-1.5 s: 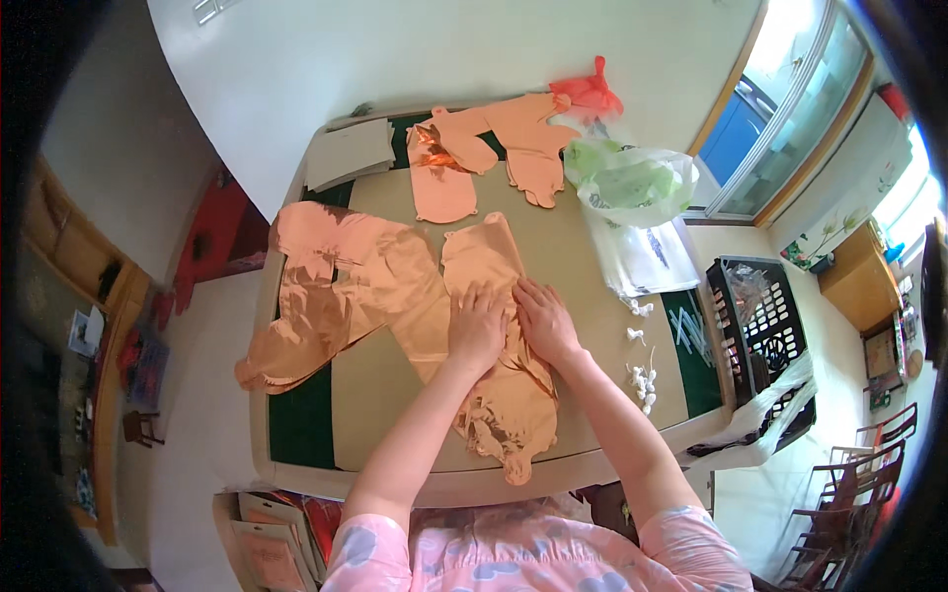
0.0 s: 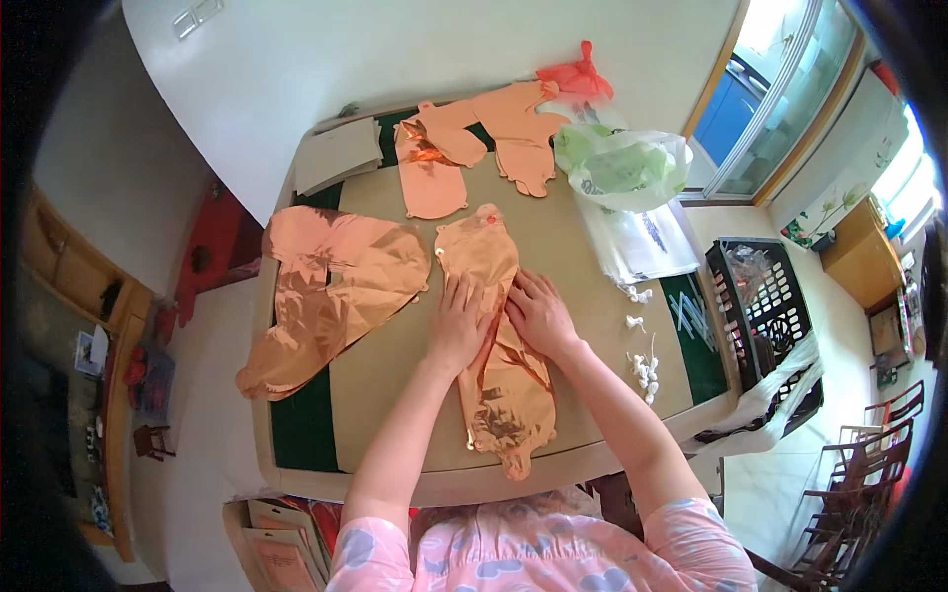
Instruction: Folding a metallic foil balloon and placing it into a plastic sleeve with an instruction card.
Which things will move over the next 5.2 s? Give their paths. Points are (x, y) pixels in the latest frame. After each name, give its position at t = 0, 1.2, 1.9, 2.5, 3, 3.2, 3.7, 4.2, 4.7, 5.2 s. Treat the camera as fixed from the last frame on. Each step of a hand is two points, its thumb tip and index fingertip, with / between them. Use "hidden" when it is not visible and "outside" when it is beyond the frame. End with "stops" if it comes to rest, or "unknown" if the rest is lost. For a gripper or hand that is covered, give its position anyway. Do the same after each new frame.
rose-gold foil balloon: (499, 343) (495, 342) (494, 334) (483, 302) (489, 319) (497, 334) (483, 274) stops
grey cardboard card: (336, 152) (336, 152) (336, 152) (340, 146) (352, 140) (415, 227) (501, 360) (496, 369) (496, 361) (508, 358)
left hand: (486, 308)/(478, 283) (478, 407)/(474, 369) (412, 352)/(413, 328) (335, 183)/(336, 168) (344, 185)/(344, 174) (397, 283)/(405, 259) (478, 315)/(471, 295) (489, 325)/(487, 305) (496, 386)/(494, 356) (497, 391)/(495, 363)
right hand: (510, 304)/(507, 282) (502, 301)/(503, 275) (503, 298)/(504, 273) (505, 315)/(504, 284) (509, 312)/(507, 283) (521, 286)/(524, 256) (540, 331)/(546, 288) (512, 369)/(507, 339) (522, 368)/(514, 338) (543, 366)/(533, 337)

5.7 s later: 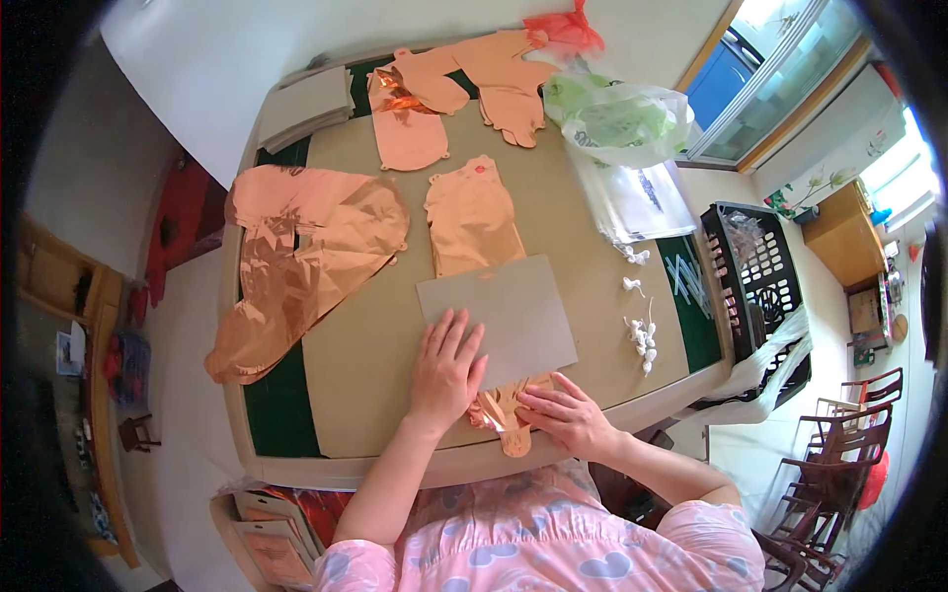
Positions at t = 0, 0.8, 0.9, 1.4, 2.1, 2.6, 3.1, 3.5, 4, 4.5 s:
rose-gold foil balloon: (477, 234) (475, 226) (481, 249) (504, 348) (503, 352) (510, 346) (501, 330) (502, 313) (487, 280) (487, 280)
grey cardboard card: (499, 323) (502, 329) (500, 329) (549, 280) (549, 280) (549, 280) (550, 314) (577, 332) (533, 375) (521, 379)
left hand: (482, 361)/(480, 329) (482, 366)/(480, 335) (482, 366)/(481, 333) (482, 368)/(473, 330) (473, 327)/(463, 290) (478, 333)/(464, 294) (471, 317)/(457, 280) (472, 305)/(458, 269) (395, 322)/(378, 292) (517, 342)/(513, 317)
right hand: (551, 434)/(522, 409) (516, 223)/(517, 217) (543, 260)/(536, 253) (492, 309)/(480, 279) (493, 313)/(481, 281) (559, 417)/(547, 393) (560, 308)/(568, 304) (620, 333)/(625, 311) (607, 362)/(605, 338) (573, 374)/(578, 345)

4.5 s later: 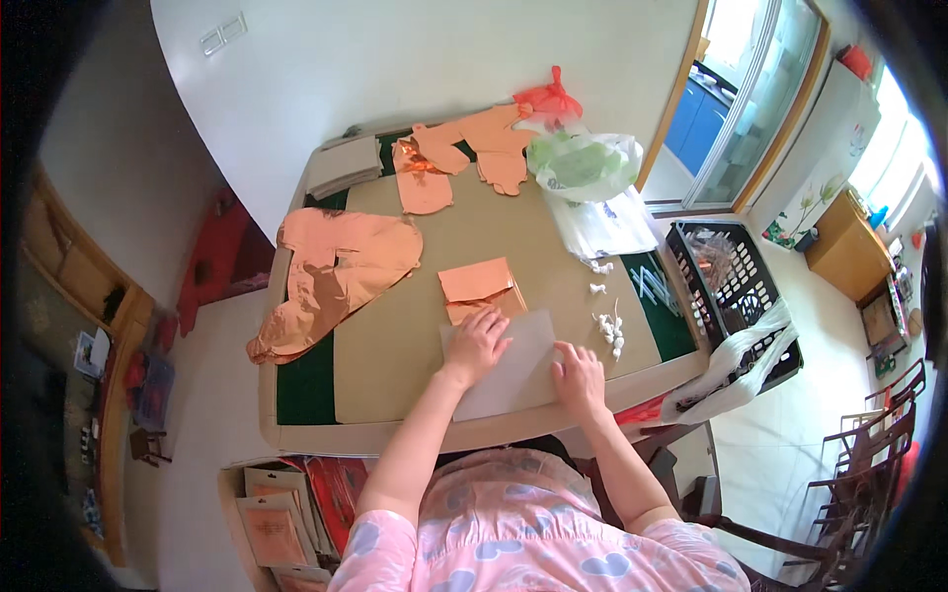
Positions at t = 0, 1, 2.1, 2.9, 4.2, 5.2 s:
rose-gold foil balloon: (480, 287) (483, 286) (501, 333) (491, 349) (508, 342) (495, 334)
grey cardboard card: (508, 366) (494, 359) (494, 384) (502, 389) (544, 356) (587, 247)
left hand: (507, 341)/(503, 322) (453, 257)/(447, 269) (460, 338)/(463, 332) (457, 345)/(462, 334) (492, 346)/(475, 313) (480, 340)/(462, 308)
right hand: (555, 366)/(558, 341) (517, 352)/(505, 334) (510, 361)/(499, 344) (500, 335)/(491, 313) (536, 324)/(532, 298) (647, 220)/(646, 214)

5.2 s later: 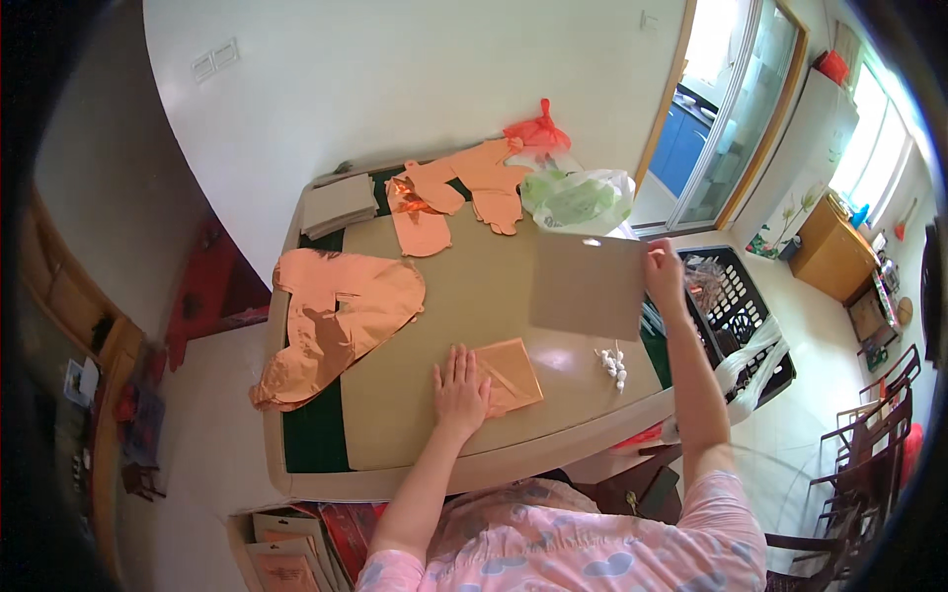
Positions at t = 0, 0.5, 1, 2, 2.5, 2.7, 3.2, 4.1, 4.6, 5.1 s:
rose-gold foil balloon: (504, 377) (508, 394) (495, 385) (498, 386) (505, 378) (497, 375) (494, 373) (488, 363) stops
grey cardboard card: (588, 287) (493, 359) (471, 354) (559, 404) stops
left hand: (487, 383)/(468, 352) (493, 400)/(474, 369) (456, 390)/(443, 365) (496, 391)/(490, 360) (504, 400)/(495, 365) (500, 398)/(492, 364) (482, 375)/(482, 357) (485, 370)/(483, 366) (474, 363)/(478, 362) (486, 385)/(488, 363)
right hand: (644, 258)/(643, 252) (529, 345)/(529, 337) (510, 379)/(503, 351) (504, 380)/(495, 350) (548, 428)/(532, 409) (543, 420)/(520, 400) (531, 421)/(500, 413) (499, 386)/(491, 375) (492, 401)/(483, 378) (498, 407)/(497, 378)

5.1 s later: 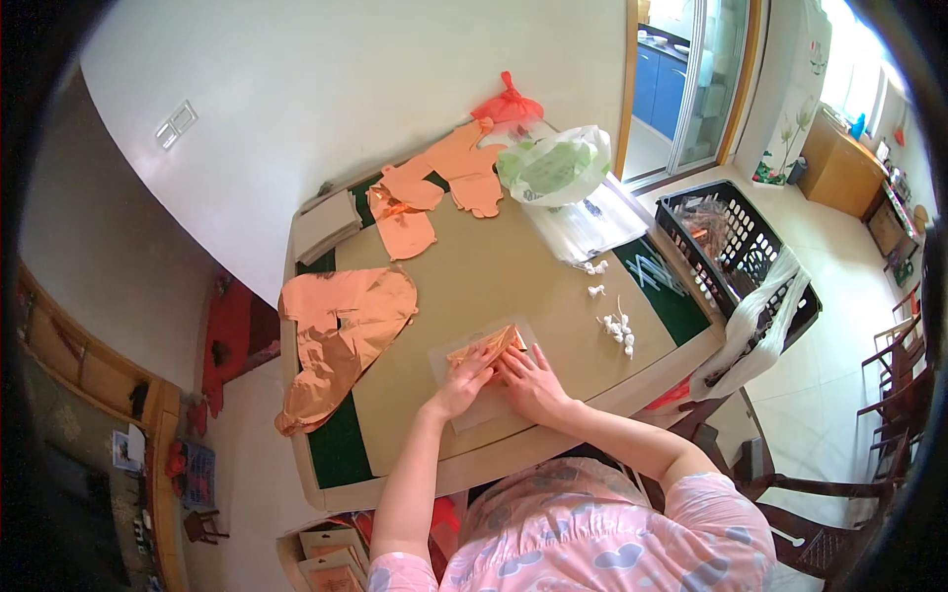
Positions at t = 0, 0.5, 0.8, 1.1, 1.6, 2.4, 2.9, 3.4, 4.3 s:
rose-gold foil balloon: (489, 349) (493, 354) (492, 355) (492, 354) (483, 356) (492, 371) (489, 374) (498, 369) (507, 384)
small white ribbon bundle: (628, 351) (628, 344) (628, 342) (624, 347) (503, 355) hidden hidden hidden hidden
left hand: (488, 372)/(488, 349) (488, 372)/(486, 350) (487, 371)/(485, 349) (484, 369)/(484, 349) (483, 368)/(486, 345) (508, 397)/(499, 355) (457, 365)/(452, 348) (508, 379)/(480, 343) (517, 396)/(503, 360)
right hand: (505, 392)/(498, 363) (625, 348)/(631, 339) (624, 332)/(628, 330) (627, 352)/(634, 351) (510, 372)/(503, 360) (507, 357)/(492, 336) (505, 358)/(496, 336) (506, 365)/(501, 334) (523, 367)/(510, 344)

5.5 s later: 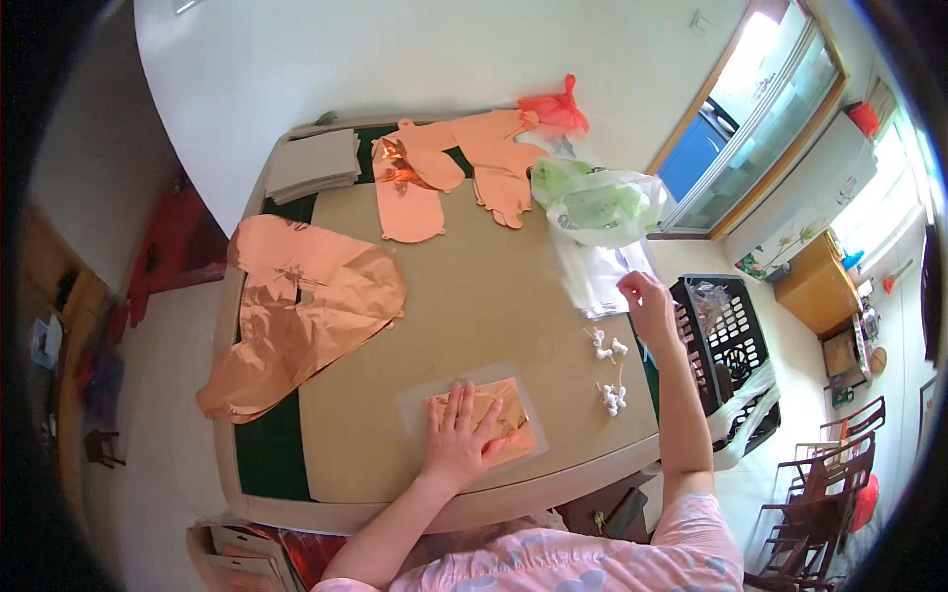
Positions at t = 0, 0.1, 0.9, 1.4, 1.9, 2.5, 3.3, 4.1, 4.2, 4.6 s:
rose-gold foil balloon: (492, 423) (497, 421) (498, 415) (537, 419) (533, 411) (490, 423) stops
grey cardboard card: (418, 408) (418, 408) (423, 406) (519, 380) (522, 367) (468, 470) (471, 479) (479, 474) stops
clear plastic sleeve: (595, 275) (543, 284) (452, 301) (450, 319) (441, 331) (453, 330) (461, 350) (463, 340) stops
left hand: (500, 444)/(500, 403) (503, 442)/(502, 401) (503, 437)/(485, 389) (447, 395)/(446, 371) (444, 371)/(444, 365) (450, 376)/(452, 369) (413, 418)/(413, 404) (430, 417)/(433, 396) (429, 417)/(433, 396) (440, 421)/(441, 401)
right hand: (621, 290)/(620, 287) (584, 306)/(581, 299) (519, 380)/(528, 380) (573, 399)/(577, 402) (570, 390)/(573, 389) (521, 398)/(538, 354) (521, 398)/(523, 365) unknown

